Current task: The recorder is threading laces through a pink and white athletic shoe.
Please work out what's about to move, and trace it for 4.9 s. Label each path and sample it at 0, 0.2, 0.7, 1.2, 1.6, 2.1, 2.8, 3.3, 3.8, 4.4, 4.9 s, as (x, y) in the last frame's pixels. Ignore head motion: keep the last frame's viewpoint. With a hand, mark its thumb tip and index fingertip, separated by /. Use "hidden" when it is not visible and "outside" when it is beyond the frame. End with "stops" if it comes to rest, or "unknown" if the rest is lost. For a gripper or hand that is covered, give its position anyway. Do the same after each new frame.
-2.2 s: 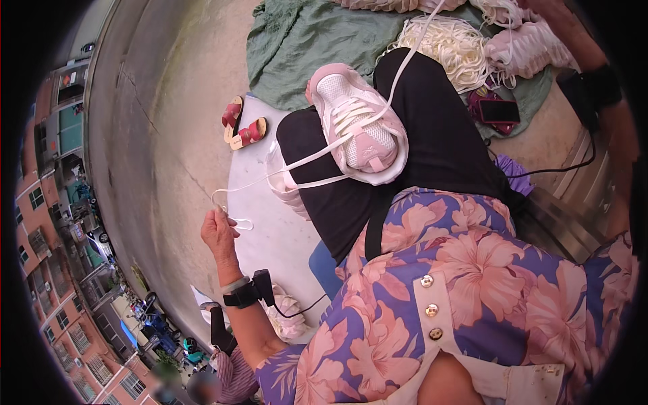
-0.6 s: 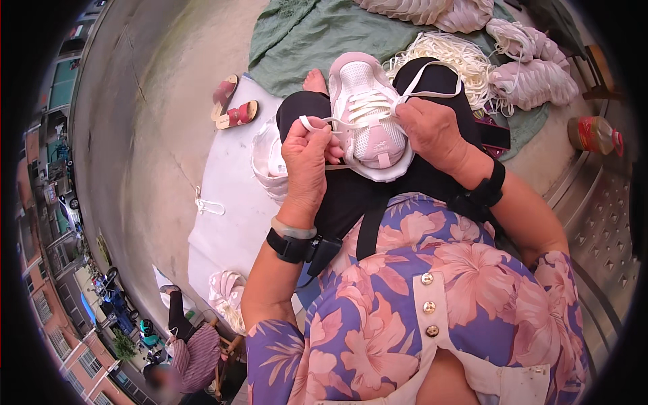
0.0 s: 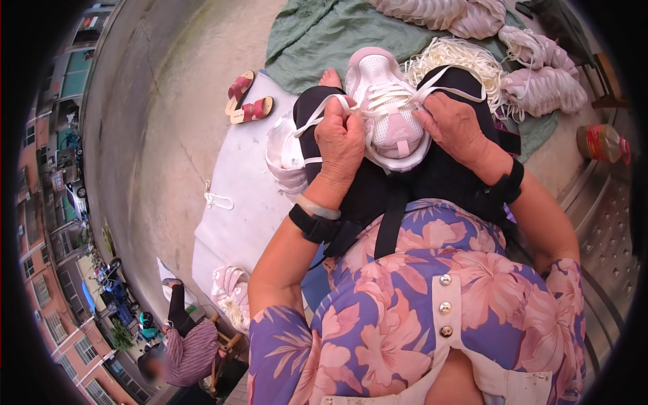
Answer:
white shoelace: (389, 100) (390, 101) (387, 99) (379, 98) (377, 97) (370, 102) (383, 108) stops
left hand: (356, 113)/(353, 109) (357, 116)/(355, 109) (361, 111)/(352, 104) (372, 143)/(363, 114) (369, 141)/(360, 111) (363, 133)/(363, 114) (350, 123)/(337, 110) (354, 117)/(358, 115) (369, 119)/(365, 124) (361, 131)/(351, 130) (358, 133)/(354, 118)
right hand: (418, 115)/(427, 110) (417, 112)/(426, 109) (417, 121)/(418, 112) (378, 131)/(383, 127) (376, 129)/(382, 126) (370, 125)/(374, 123) (502, 146)/(502, 136) (452, 135)/(440, 111) (439, 137)/(434, 122) (449, 120)/(462, 123) (498, 127)/(504, 124)

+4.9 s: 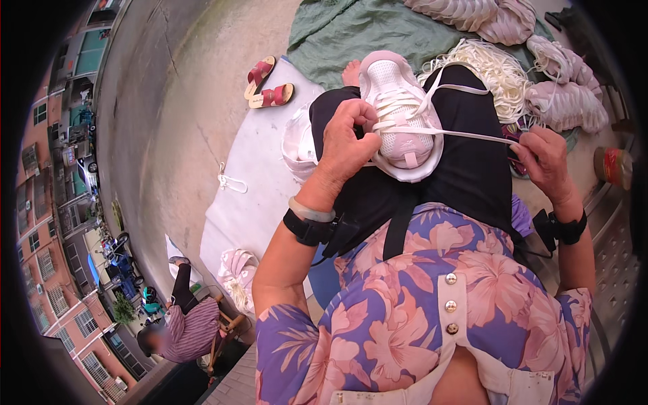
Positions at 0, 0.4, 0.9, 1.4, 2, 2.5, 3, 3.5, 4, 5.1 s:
pink and white shoe upper: (400, 116) (392, 114) (389, 113) (400, 112) (407, 113) (409, 112) (411, 114) (406, 115) (413, 113) (406, 113)
white shoelace: (400, 111) (408, 105) (412, 103) (421, 106) (409, 109) (414, 111) (413, 112) (409, 113) (418, 112) (406, 112)
left hand: (375, 138)/(372, 122) (408, 128)/(409, 121) (411, 129)/(411, 120) (413, 130)/(414, 127) (310, 168)/(307, 165) (377, 143)/(373, 137) (373, 149)/(370, 152) (302, 184)/(295, 189) (299, 162)/(294, 170) (434, 246)/(455, 237)
right hand: (517, 146)/(524, 144) (428, 141)/(425, 111) (430, 136)/(427, 119) (444, 136)/(435, 111) (446, 114)/(447, 90) (455, 121)/(455, 119) (454, 104)/(454, 96) (445, 144)/(449, 128) (452, 139)/(453, 125) (425, 124)/(420, 117)

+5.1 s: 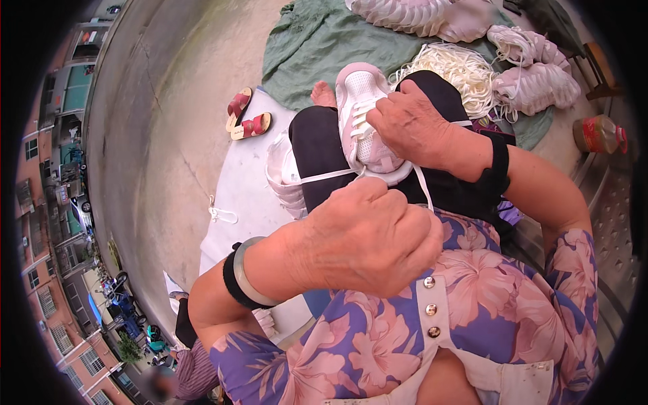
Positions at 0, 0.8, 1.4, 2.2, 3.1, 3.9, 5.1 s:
left hand: (405, 238)/(422, 224) (246, 199)/(243, 198) (223, 160)/(232, 175) (318, 141)/(326, 152) (337, 143)/(340, 150) (345, 137)/(346, 147) (327, 139)/(327, 140)
right hand: (389, 130)/(383, 124) (483, 115)/(482, 118) (509, 85)/(517, 98) (411, 120)/(409, 125) (406, 124)/(418, 128) (369, 151)/(364, 154) (477, 166)/(479, 170)

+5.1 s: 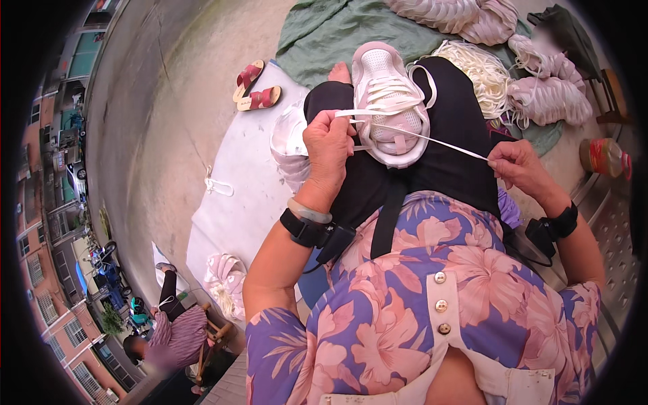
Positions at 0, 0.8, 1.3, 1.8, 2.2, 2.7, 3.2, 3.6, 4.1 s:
pink and white shoe upper: (390, 105) (379, 105) (382, 108) (387, 107) (387, 107) (387, 107) (386, 104) (386, 112) (370, 104)
white shoelace: (391, 100) (395, 94) (399, 98) (395, 98) (385, 96) (369, 85) (376, 100) stops
unlaced pink and white shoe upper: (290, 137) (290, 137) (290, 137) (290, 137) (290, 137) (289, 129) (253, 136) (277, 137) (275, 133)
left hand: (342, 113)/(341, 115) (406, 123)/(412, 123) (364, 165)/(363, 172) (336, 171)/(337, 177) (274, 144)/(266, 145) (271, 150)/(267, 148) (222, 168)/(223, 176) (242, 165)/(240, 166) (259, 162)/(280, 160)
right hand: (490, 162)/(491, 167) (412, 111)/(418, 118) (417, 109)/(416, 113) (426, 97)/(424, 102) (445, 94)/(437, 94) (445, 92)/(444, 93) (367, 124)/(368, 119) (350, 86)/(364, 89) (428, 127)/(452, 132)

